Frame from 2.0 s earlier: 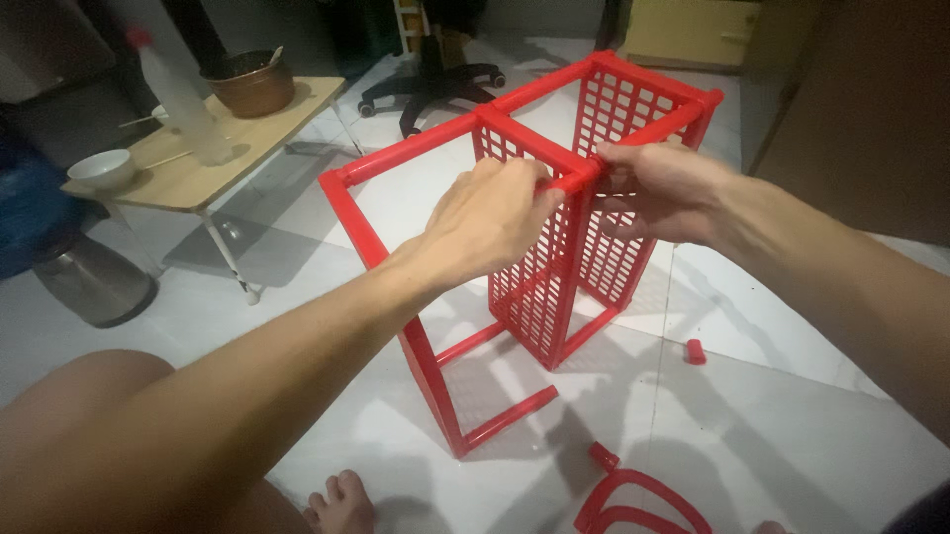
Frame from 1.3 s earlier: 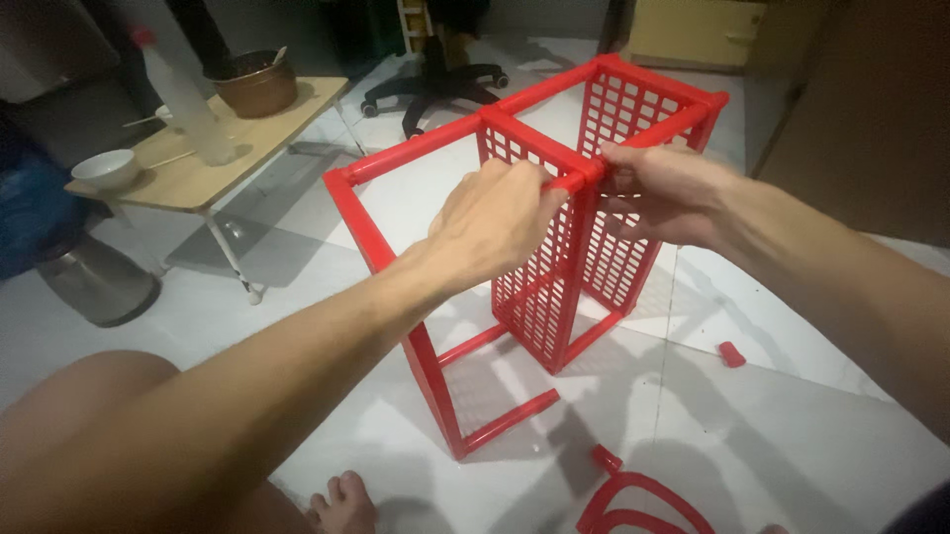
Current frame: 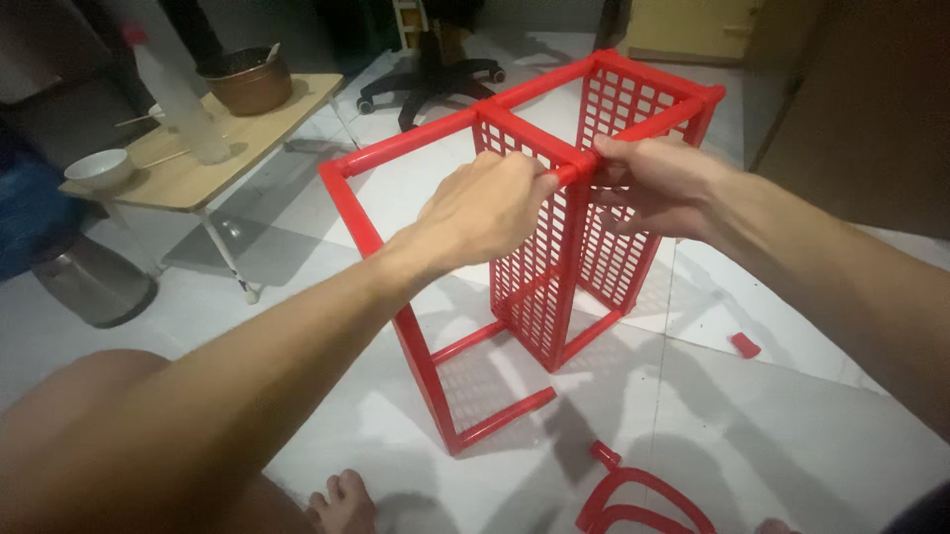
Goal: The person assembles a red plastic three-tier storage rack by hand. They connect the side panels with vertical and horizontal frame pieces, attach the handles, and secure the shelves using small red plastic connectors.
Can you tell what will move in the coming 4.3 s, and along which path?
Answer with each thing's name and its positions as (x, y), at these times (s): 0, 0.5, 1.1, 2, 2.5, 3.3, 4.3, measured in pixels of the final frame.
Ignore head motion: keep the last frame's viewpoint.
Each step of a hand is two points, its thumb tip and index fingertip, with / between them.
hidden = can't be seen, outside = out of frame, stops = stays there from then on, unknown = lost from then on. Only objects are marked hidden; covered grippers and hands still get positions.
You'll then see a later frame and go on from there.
red plastic three-tier rack: (534, 260) (535, 262) (539, 262) (536, 251) (523, 274) (549, 325) (537, 286)
left hand: (552, 175)/(529, 208) (557, 179)/(539, 187) (564, 170)/(540, 182) (459, 225)/(445, 216) (386, 171)/(369, 178) (516, 252)/(510, 244) (580, 301)/(570, 294)
right hand: (599, 141)/(593, 159) (593, 141)/(587, 160) (598, 139)/(586, 153) (569, 309)/(568, 283) (608, 332)/(614, 325) (601, 308)/(607, 324) (588, 238)/(577, 248)

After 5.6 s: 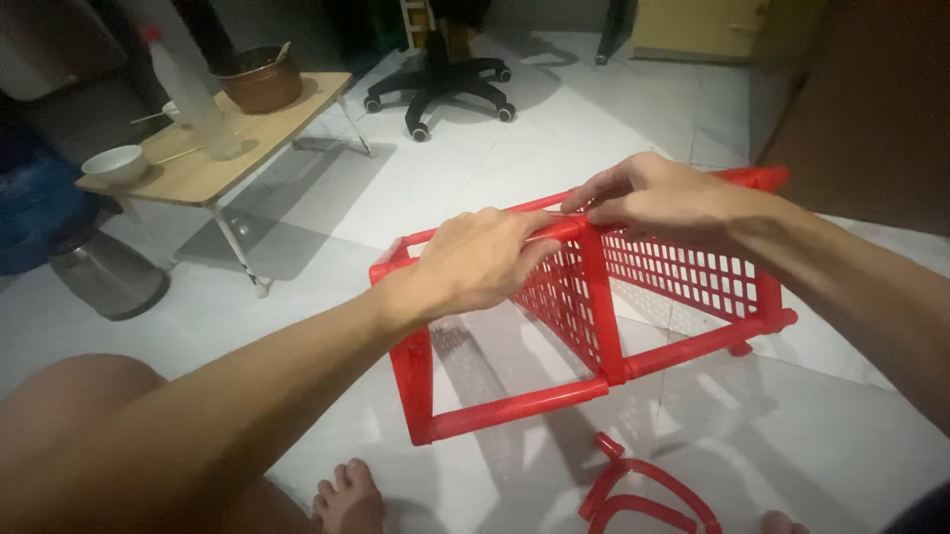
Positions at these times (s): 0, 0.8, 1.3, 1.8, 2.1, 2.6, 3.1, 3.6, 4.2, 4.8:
red plastic three-tier rack: (572, 297) (570, 292) (559, 294) (544, 275) (533, 244) (547, 199) (539, 207) (537, 203) (547, 204) (546, 201)
left hand: (554, 242)/(551, 223) (533, 255)/(510, 244) (514, 265)/(501, 265) (507, 225)/(491, 217) (497, 181)/(480, 163) (563, 236)/(529, 209) (515, 293)/(494, 291) (509, 284)/(492, 281) (513, 266)/(504, 273) (518, 271)/(514, 267)
right hand: (587, 213)/(570, 214) (582, 213)/(573, 211) (570, 221)/(561, 211) (559, 211)/(560, 180) (553, 254)/(589, 270) (573, 208)/(575, 232) (566, 193)/(579, 220) (566, 189)/(571, 215) (578, 181)/(580, 202) (574, 180)/(579, 189)

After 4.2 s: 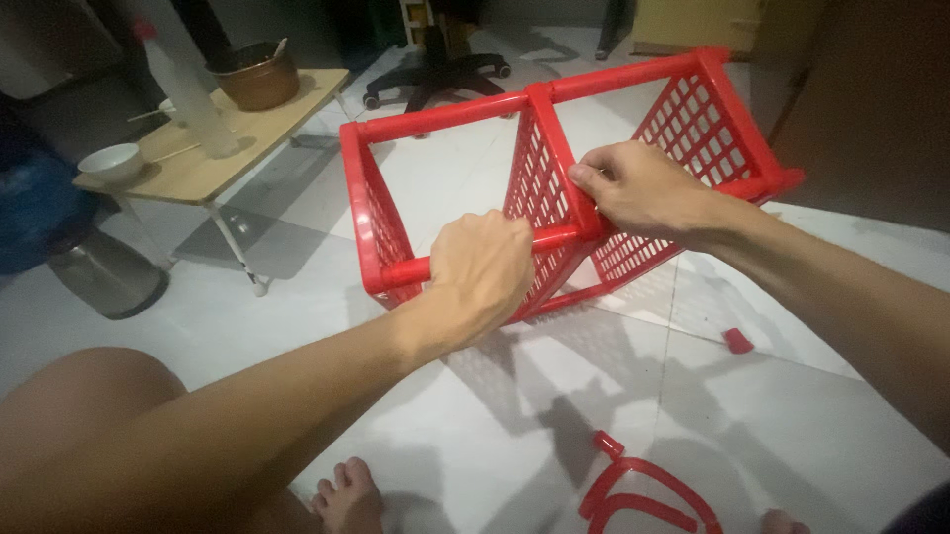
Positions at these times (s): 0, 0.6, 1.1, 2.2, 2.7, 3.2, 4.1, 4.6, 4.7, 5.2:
red plastic three-tier rack: (546, 193) (544, 190) (545, 189) (534, 206) (534, 216) (540, 204) (528, 204) stops
red U-shaped plastic handle: (653, 470) (653, 470) (653, 470) (653, 470) (644, 474) (634, 423) (548, 205) (278, 59) (254, 73) (224, 174)
left hand: (512, 254)/(504, 262) (518, 259)/(513, 256) (535, 256)/(515, 249) (502, 217)/(470, 213) (495, 251)/(455, 240) (505, 222)/(484, 207) (479, 152)/(475, 177) (252, 79)/(292, 102) (244, 100)/(288, 125) (277, 200)/(283, 210)
right hand: (577, 170)/(578, 192) (572, 169)/(577, 179) (570, 167)/(575, 178) (612, 430)/(608, 418) (655, 504)/(625, 478) (613, 437)/(612, 417) (579, 196)/(544, 158) (555, 203)/(558, 162) stops

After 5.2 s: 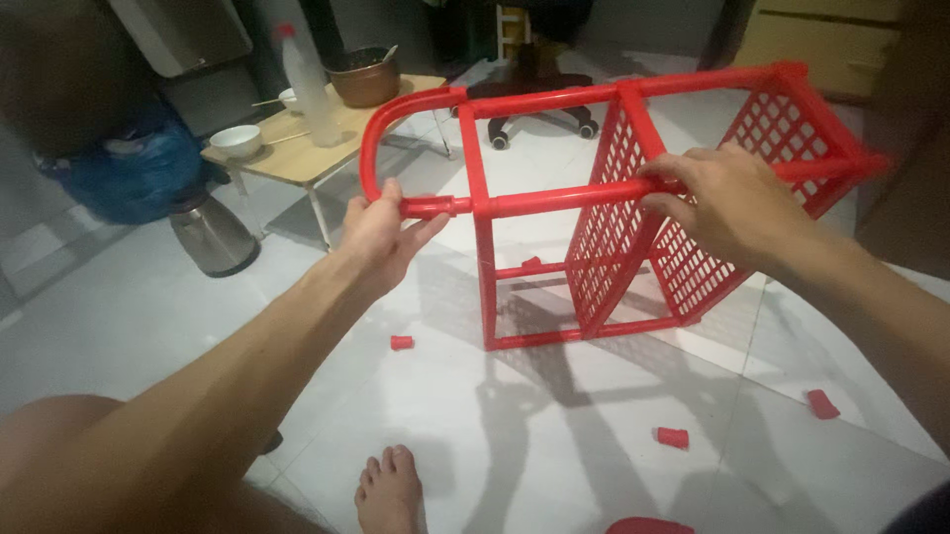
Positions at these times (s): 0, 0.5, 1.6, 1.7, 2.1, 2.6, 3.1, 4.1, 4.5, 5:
red plastic three-tier rack: (620, 211) (620, 208) (720, 205) (728, 205) (761, 201) (792, 230) (804, 248) (801, 242) (803, 222) (809, 213)
red U-shaped plastic handle: (370, 148) (364, 167) (463, 169) (470, 168) (484, 191) (492, 224) (507, 245) (494, 237) (507, 191) (512, 195)
left hand: (392, 181)/(391, 191) (388, 193)/(390, 204) (503, 210)/(512, 220) (509, 213)/(517, 221) (523, 129)/(498, 144) (586, 152)/(577, 140) (602, 168)/(596, 162) (592, 160)/(582, 162) (595, 250)/(579, 219) (607, 305)/(564, 292)
right hand: (647, 209)/(652, 179) (644, 205)/(652, 174) (583, 205)/(593, 231) (590, 207)/(603, 233) (601, 220)/(615, 215) (604, 269)/(616, 179) (608, 287)/(617, 204) (625, 309)/(613, 254) (653, 309)/(662, 305) (655, 296)/(671, 296)

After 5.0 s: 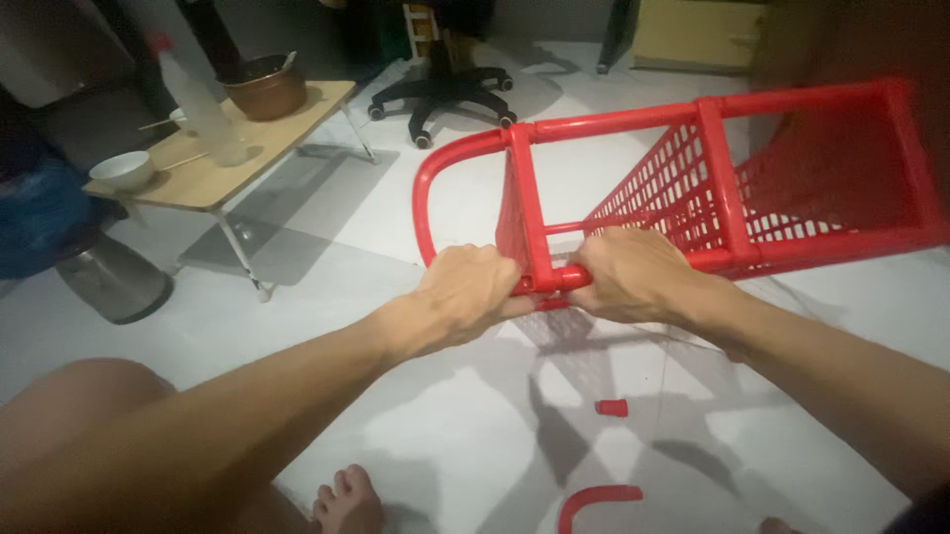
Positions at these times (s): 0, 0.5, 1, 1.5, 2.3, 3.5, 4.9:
red plastic three-tier rack: (698, 196) (694, 199) (700, 217) (699, 218) (645, 222) (588, 255) (636, 286)
red U-shaped plastic handle: (422, 208) (420, 200) (414, 239) (419, 241) (381, 165) hidden (447, 198)
left hand: (532, 306)/(490, 298) (532, 195)/(500, 201) (527, 173)/(482, 186) (537, 158)/(485, 115) (533, 207)/(506, 193) (492, 151)/(469, 107) outside
right hand: (575, 290)/(591, 288) (570, 293)/(584, 289) (562, 314)/(584, 316) (579, 312)/(583, 296) (638, 251)/(650, 232) (576, 388)/(568, 361) (570, 299)/(575, 308)

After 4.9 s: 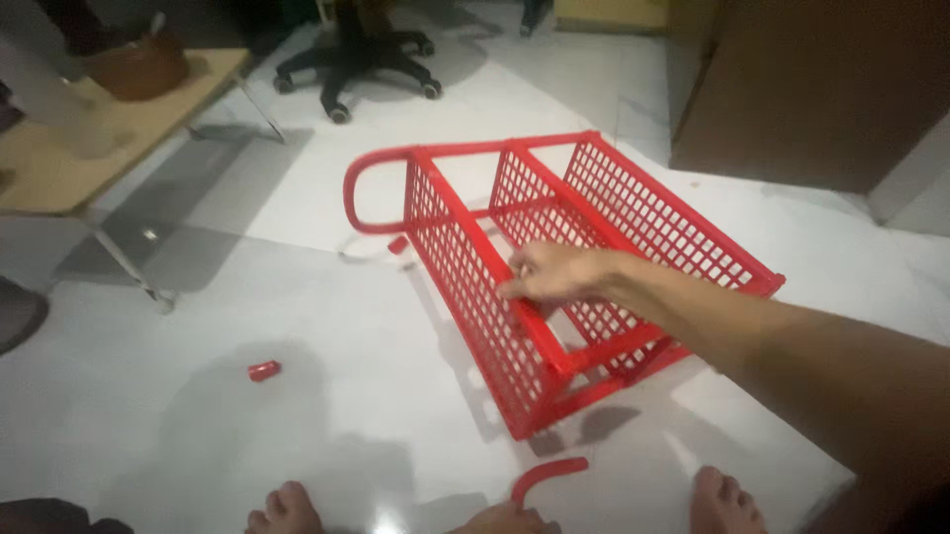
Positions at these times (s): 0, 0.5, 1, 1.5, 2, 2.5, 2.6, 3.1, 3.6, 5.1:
red plastic three-tier rack: (564, 267) (551, 269) (553, 242) (570, 241) (572, 247) (568, 238) (569, 239) (571, 239) (575, 241) (603, 252)
red U-shaped plastic handle: (352, 187) (368, 158) (381, 107) (382, 96) (372, 116) (374, 98) (375, 99) (389, 74) (381, 82) (389, 116)
red U-shaped plastic handle: (522, 487) (495, 505) (548, 518) (335, 286) (363, 304) (361, 301) (363, 303) (391, 311) (386, 314) (365, 275)
left hand: outside outside outside/(558, 523) (471, 248)/(471, 242) (467, 240)/(465, 241) (471, 236)/(472, 228) (473, 242)/(471, 236) (500, 236)/(500, 216) (528, 238)/(524, 216) (477, 194)/(466, 176)
right hand: (498, 287)/(505, 296) (492, 274)/(491, 281) (507, 219)/(500, 223) (521, 211)/(519, 224) (520, 213)/(517, 234) (519, 197)/(519, 221) (512, 200)/(512, 220) (534, 181)/(527, 198) (538, 189)/(535, 205) (539, 226)/(542, 234)

